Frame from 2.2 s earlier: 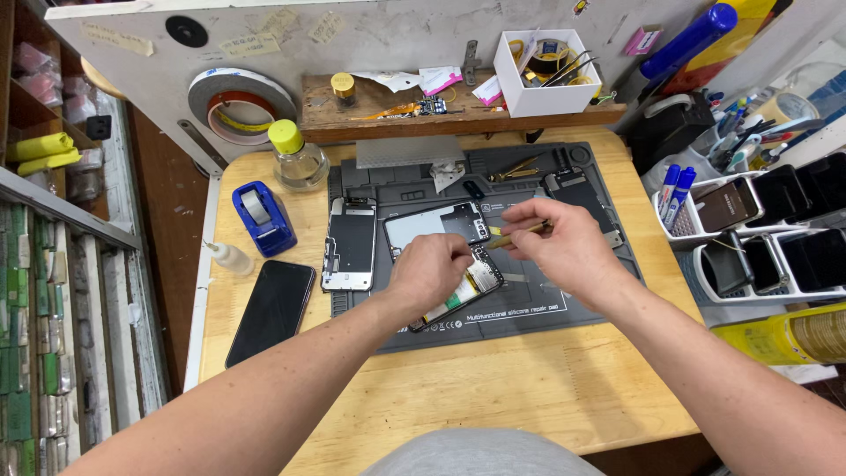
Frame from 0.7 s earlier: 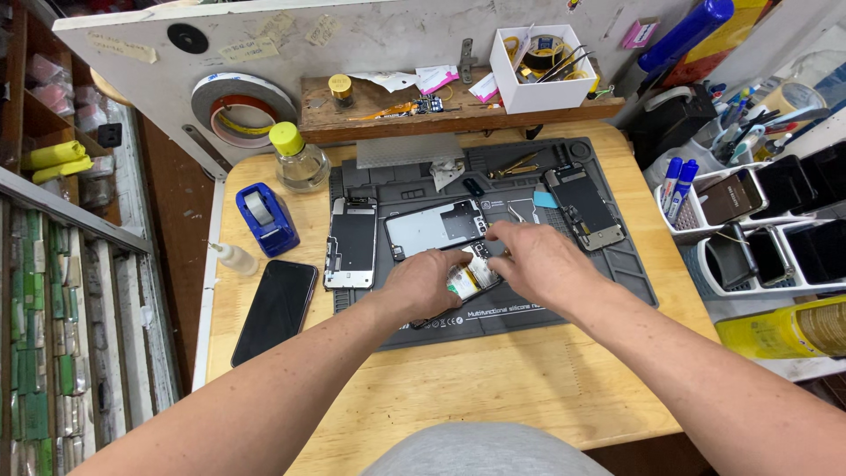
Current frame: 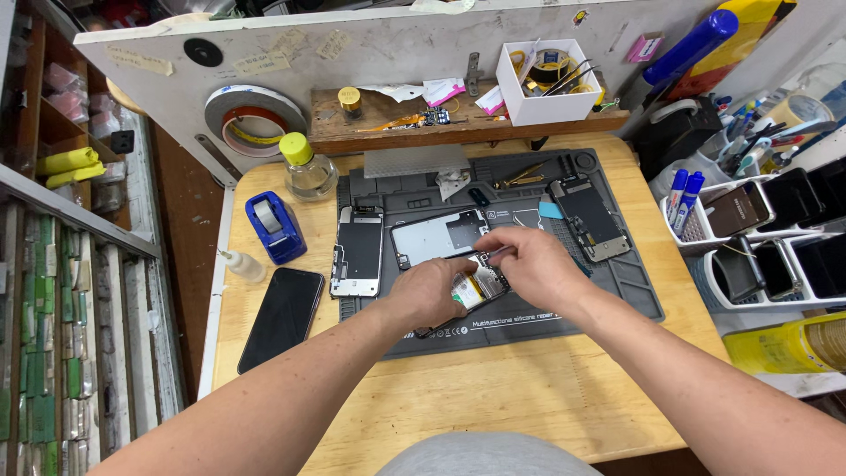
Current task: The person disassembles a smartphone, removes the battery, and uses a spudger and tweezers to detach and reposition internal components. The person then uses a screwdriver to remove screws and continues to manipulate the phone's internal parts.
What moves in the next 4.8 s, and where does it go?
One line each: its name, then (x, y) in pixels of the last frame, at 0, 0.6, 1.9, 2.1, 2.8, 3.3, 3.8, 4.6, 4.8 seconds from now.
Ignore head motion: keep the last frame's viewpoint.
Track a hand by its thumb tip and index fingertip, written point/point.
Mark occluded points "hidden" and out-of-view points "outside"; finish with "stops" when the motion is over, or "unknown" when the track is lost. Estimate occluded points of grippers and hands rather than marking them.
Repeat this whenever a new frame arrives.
gold precision screwdriver: (490, 251) hidden (514, 249) (511, 251) (481, 242) (486, 244) (480, 240) (484, 246) (492, 242)
left hand: (461, 318)/(471, 269) (461, 318)/(470, 269) (449, 287)/(449, 270) (452, 314)/(457, 291) (454, 327)/(456, 302) (455, 322)/(458, 298) (455, 316)/(457, 295) (458, 268)/(461, 262) (462, 271)/(463, 257)
right hand: (502, 256)/(475, 248) (497, 251)/(490, 245) (516, 247)/(508, 233) (514, 249)/(506, 236) (505, 250)/(476, 235) (492, 228)/(477, 227) (488, 238)/(471, 228) (499, 231)/(488, 230) (508, 234)/(494, 218)

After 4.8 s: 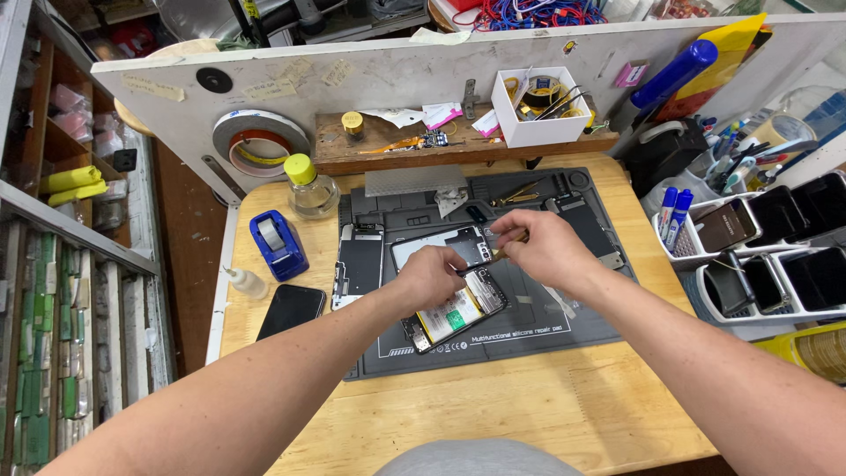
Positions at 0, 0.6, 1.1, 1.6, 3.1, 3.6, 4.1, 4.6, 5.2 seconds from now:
gold precision screwdriver: (493, 257) (513, 249) (508, 253) (509, 253) (487, 246) (483, 251) (489, 260) (511, 242) (511, 258)
left hand: (464, 284)/(464, 271) (433, 255)/(433, 244) (457, 328)/(467, 292) (460, 333)/(468, 290) unknown
right hand: (508, 249)/(494, 234) (507, 247)/(503, 236) (505, 250)/(501, 240) (505, 250)/(503, 239) (484, 249)/(475, 237) (498, 243)/(476, 235) (501, 245)/(488, 234) (511, 232)/(506, 224) (511, 250)/(508, 242)

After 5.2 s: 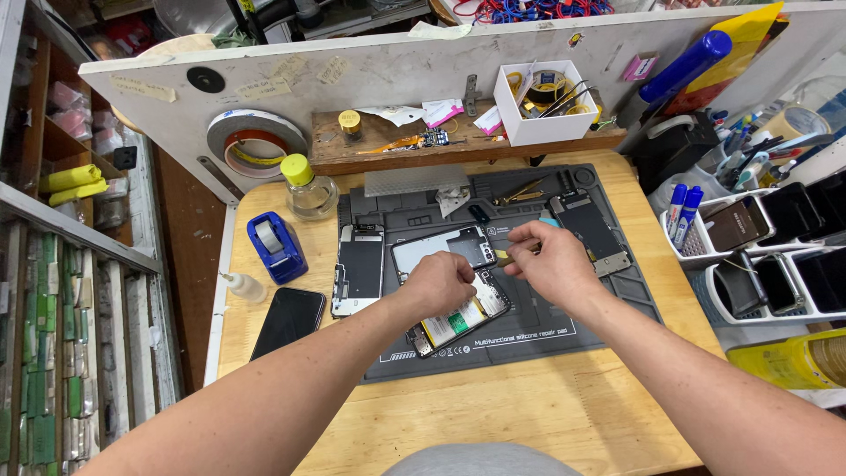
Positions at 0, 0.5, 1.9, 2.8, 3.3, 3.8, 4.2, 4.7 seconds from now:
gold precision screwdriver: (513, 258) (513, 258) (538, 256) (545, 262) (547, 264) (545, 262) (537, 261) (505, 259)
left hand: (473, 293)/(469, 282) (472, 295)/(468, 282) (484, 272)/(490, 269) (493, 277)/(499, 274) (496, 275)/(503, 273) (497, 271)/(510, 257) (442, 242)/(445, 227) (421, 258)/(423, 246)
right hand: (513, 249)/(510, 241) (512, 249)/(509, 241) (536, 246)/(534, 240) (546, 254)/(541, 245) (548, 255)/(546, 249) (547, 251)/(545, 246) (534, 251)/(530, 247) (498, 250)/(496, 242)

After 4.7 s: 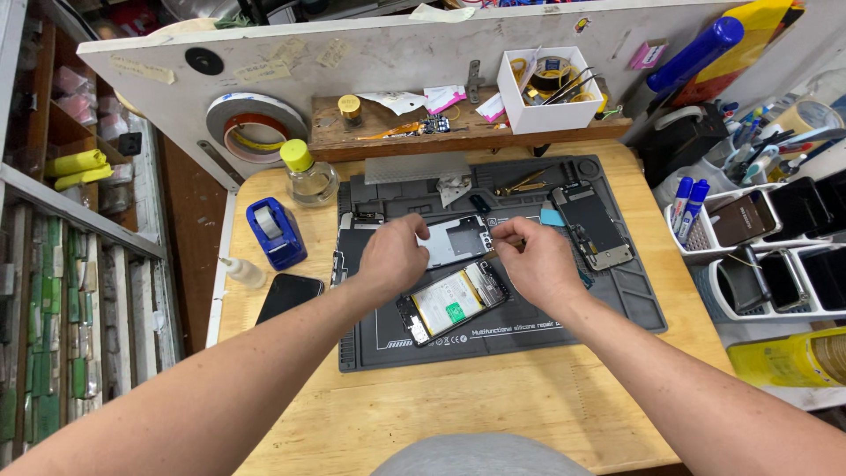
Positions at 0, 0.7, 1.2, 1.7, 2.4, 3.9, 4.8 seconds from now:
gold precision screwdriver: (504, 251) (490, 247) (480, 245) (484, 239) (482, 249) hidden hidden
left hand: (420, 250)/(422, 237) (451, 338)/(468, 274) (452, 336)/(470, 272) (454, 337)/(473, 276) (451, 336)/(469, 275) (469, 324)/(472, 284) (471, 323)/(470, 272)
right hand: (497, 243)/(495, 234) (474, 243)/(482, 240) (478, 238)/(455, 223) (478, 237)/(465, 222) (493, 243)/(469, 231) (525, 270)/(518, 261) (518, 270)/(521, 262)

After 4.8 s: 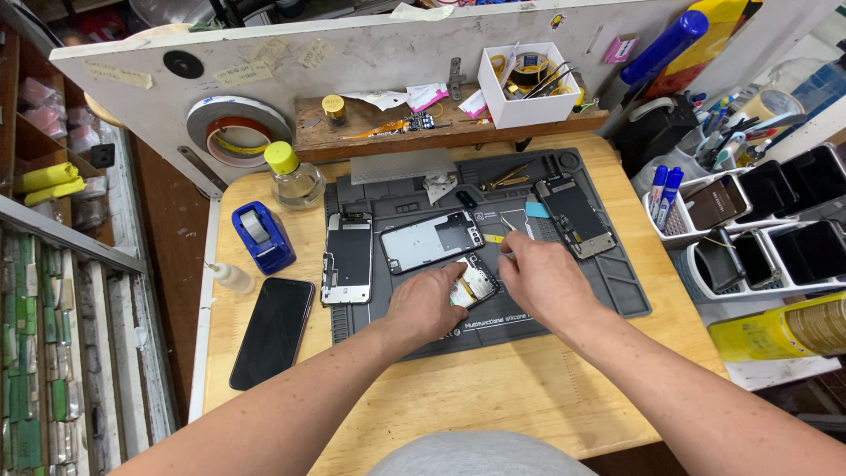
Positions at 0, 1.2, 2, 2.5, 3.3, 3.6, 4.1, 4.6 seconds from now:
gold precision screwdriver: hidden (481, 250) (507, 263) (532, 257) (535, 261) (541, 257) (539, 260) (537, 264)
left hand: (464, 317)/(460, 267) (464, 320)/(462, 268) (467, 315)/(463, 268) (489, 284)/(492, 275) (494, 295)/(499, 295) (507, 286)/(511, 290) (497, 288)/(515, 258) (430, 230)/(432, 211)
right hand: (508, 262)/(510, 254) (492, 250)/(482, 241) (510, 259)/(490, 247) (532, 250)/(525, 243) (537, 252)/(533, 246) stops

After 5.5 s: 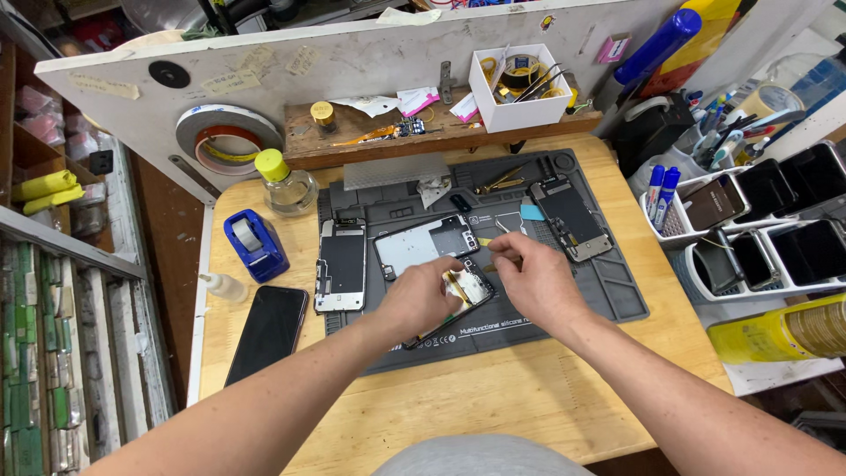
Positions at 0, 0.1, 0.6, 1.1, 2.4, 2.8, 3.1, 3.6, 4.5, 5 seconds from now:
gold precision screwdriver: (496, 266) (493, 267) (481, 261) (469, 255) (467, 255) (496, 253) (518, 265) (518, 278) (497, 287) hidden
left hand: (453, 305)/(456, 272) (457, 317)/(461, 273) (456, 320)/(459, 275) (457, 321)/(461, 275) (455, 322)/(460, 275) (471, 281)/(464, 271) (446, 256)/(442, 255) (459, 302)/(459, 276) (457, 325)/(466, 279) (458, 324)/(466, 279)
right hand: (496, 259)/(492, 248) (492, 258)/(489, 248) (472, 262)/(481, 255) (471, 250)/(457, 241) (484, 258)/(461, 247) (497, 250)/(489, 235) (520, 259)/(510, 245) (516, 272)/(511, 257) (497, 271)/(486, 243) (477, 268)/(466, 259)

